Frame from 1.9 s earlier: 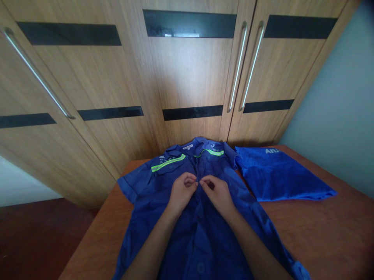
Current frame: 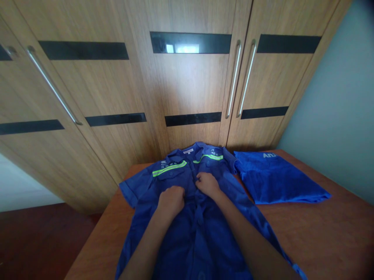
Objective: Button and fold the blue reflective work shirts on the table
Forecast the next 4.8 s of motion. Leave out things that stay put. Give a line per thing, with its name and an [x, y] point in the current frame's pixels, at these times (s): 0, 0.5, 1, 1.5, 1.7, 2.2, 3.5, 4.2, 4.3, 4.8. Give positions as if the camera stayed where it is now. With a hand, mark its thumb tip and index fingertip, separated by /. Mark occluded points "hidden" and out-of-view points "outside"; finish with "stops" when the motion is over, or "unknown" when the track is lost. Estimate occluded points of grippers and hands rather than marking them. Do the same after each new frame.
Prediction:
left hand: [180, 194]/[185, 196] [192, 183]/[194, 182] [195, 183]/[195, 184] [193, 172]/[194, 172] [196, 175]/[198, 175] [195, 174]/[198, 174] [198, 176]/[200, 176] [197, 177]/[200, 177] [197, 176]/[199, 176] [197, 174]/[198, 175]
right hand: [199, 183]/[195, 180] [201, 180]/[197, 177] [200, 181]/[197, 177] [203, 177]/[199, 173] [205, 176]/[201, 170] [203, 178]/[199, 174] [203, 178]/[200, 177] [204, 179]/[200, 175] [205, 178]/[199, 174] [200, 183]/[197, 173]

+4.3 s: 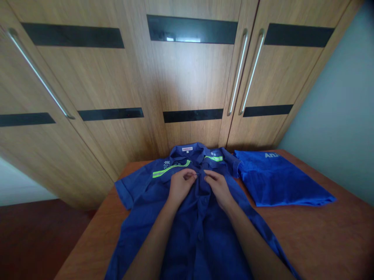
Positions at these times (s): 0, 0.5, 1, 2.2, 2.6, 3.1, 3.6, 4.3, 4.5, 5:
left hand: [196, 176]/[197, 177] [195, 174]/[197, 175] [195, 173]/[196, 173] [197, 188]/[199, 193] [196, 185]/[198, 191] [194, 172]/[196, 171] [191, 172]/[192, 171] [190, 176]/[194, 175] [191, 177]/[195, 176] [192, 174]/[194, 175]
right hand: [204, 178]/[198, 174] [198, 183]/[196, 173] [196, 182]/[194, 173] [200, 175]/[198, 174] [206, 168]/[205, 172] [208, 168]/[207, 169] [200, 173]/[199, 172] [194, 184]/[192, 175] [196, 181]/[193, 178] [196, 178]/[194, 179]

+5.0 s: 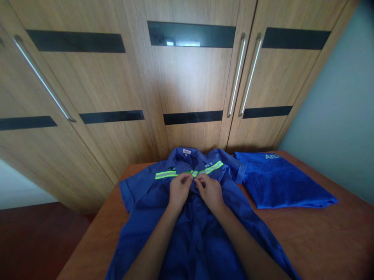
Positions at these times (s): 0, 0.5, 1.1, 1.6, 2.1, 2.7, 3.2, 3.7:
blue work shirt with reflective chest stripes: [197, 222] [197, 221] [196, 219] [196, 214] [196, 197] [199, 219] [196, 230] [196, 230]
left hand: [193, 176]/[194, 177] [194, 178]/[195, 178] [175, 162]/[174, 164] [166, 157]/[166, 156] [172, 127]/[169, 118] [162, 208]/[160, 189] [151, 218]/[153, 200] [174, 187]/[174, 178]
right hand: [196, 180]/[195, 181] [200, 176]/[199, 180] [204, 158]/[204, 162] [205, 152]/[205, 152] [205, 126]/[204, 117] [222, 209]/[218, 191] [214, 212]/[213, 197] outside/[188, 245]

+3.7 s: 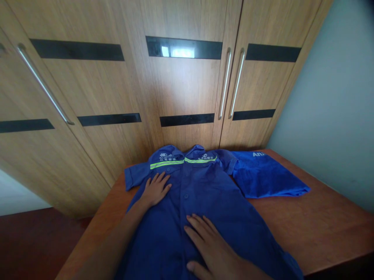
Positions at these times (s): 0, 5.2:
right hand: [193, 269]/[184, 230] [179, 177]/[182, 171]

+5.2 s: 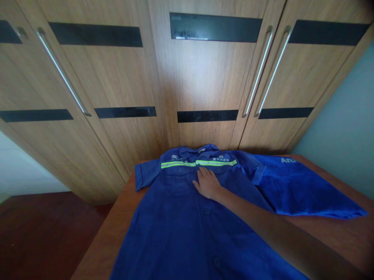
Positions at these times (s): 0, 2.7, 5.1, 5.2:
blue work shirt with reflective chest stripes: [203, 216] [202, 212] [193, 223] [191, 221]
right hand: [194, 178]/[198, 171] [279, 201]/[271, 197] [256, 221]/[250, 206] [252, 217]/[246, 203]

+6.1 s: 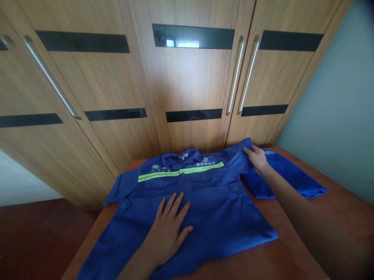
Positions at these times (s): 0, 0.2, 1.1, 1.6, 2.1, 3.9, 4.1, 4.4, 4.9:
left hand: [188, 228]/[192, 203] [190, 231]/[194, 206] [171, 154]/[173, 150] [160, 161]/[157, 165] unknown
right hand: [244, 149]/[240, 148] [247, 148]/[245, 147] [247, 158]/[248, 155] [208, 156]/[208, 156] [211, 158]/[214, 159] [177, 218]/[169, 206] [177, 218]/[170, 206] [177, 218]/[169, 206] [171, 210]/[168, 201]

